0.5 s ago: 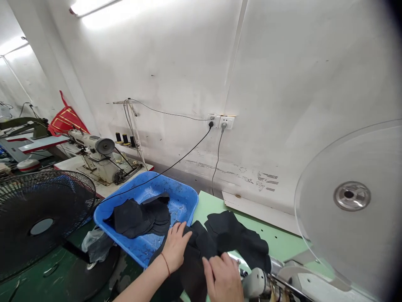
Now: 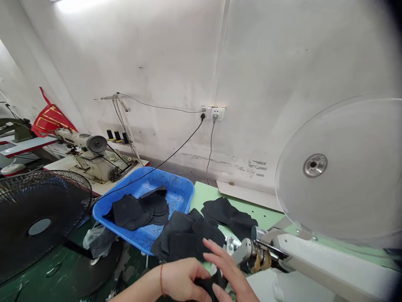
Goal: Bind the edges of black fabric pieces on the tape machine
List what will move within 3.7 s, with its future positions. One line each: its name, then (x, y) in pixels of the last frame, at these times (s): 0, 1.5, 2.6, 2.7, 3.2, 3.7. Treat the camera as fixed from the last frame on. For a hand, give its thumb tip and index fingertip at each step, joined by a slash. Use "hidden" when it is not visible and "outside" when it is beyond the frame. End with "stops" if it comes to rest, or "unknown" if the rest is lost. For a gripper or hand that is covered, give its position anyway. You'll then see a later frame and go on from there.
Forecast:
black fabric piece: (210, 285) outside outside outside outside outside
left hand: outside/(199, 297) (229, 291)/(227, 290) (255, 301)/(246, 296) (255, 301)/(246, 296) (245, 295)/(249, 298) outside/(251, 301)

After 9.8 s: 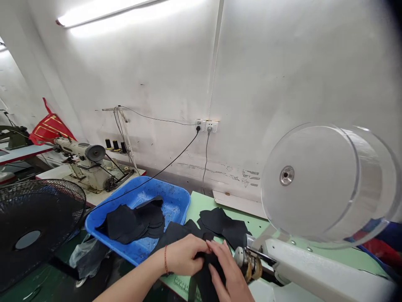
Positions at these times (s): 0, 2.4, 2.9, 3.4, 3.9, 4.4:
black fabric piece: (206, 275) outside outside outside outside outside
left hand: (200, 259)/(208, 265) outside outside/(234, 301) outside outside outside

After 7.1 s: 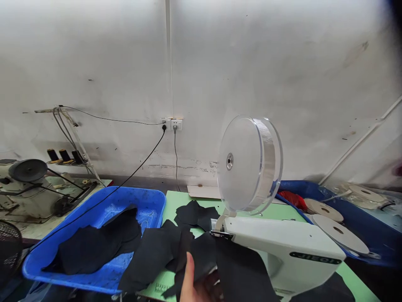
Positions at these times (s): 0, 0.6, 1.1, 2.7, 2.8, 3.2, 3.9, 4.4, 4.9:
black fabric piece: (223, 260) (220, 254) (218, 250) (199, 211) (199, 212) (196, 216) stops
black fabric piece: hidden hidden hidden hidden hidden (185, 245) (163, 297) (183, 292) (180, 298)

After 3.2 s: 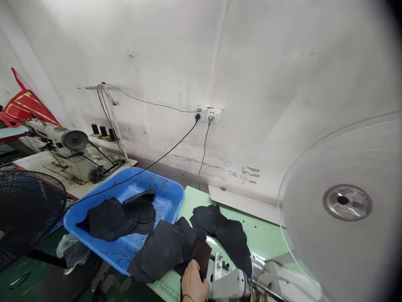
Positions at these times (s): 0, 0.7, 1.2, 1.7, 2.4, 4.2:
black fabric piece: (199, 256) outside outside outside outside outside
left hand: (207, 281)/(201, 273) outside outside outside outside (254, 295)/(234, 295)

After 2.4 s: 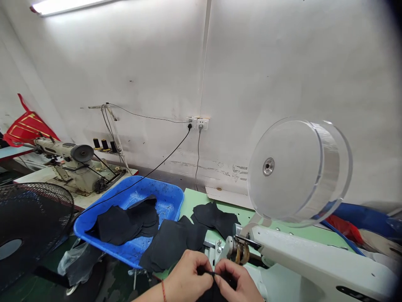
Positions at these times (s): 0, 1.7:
black fabric piece: (212, 291) (237, 269)
left hand: (208, 280)/(210, 283) (235, 239)/(225, 245)
right hand: (215, 274)/(219, 280) (276, 267)/(272, 260)

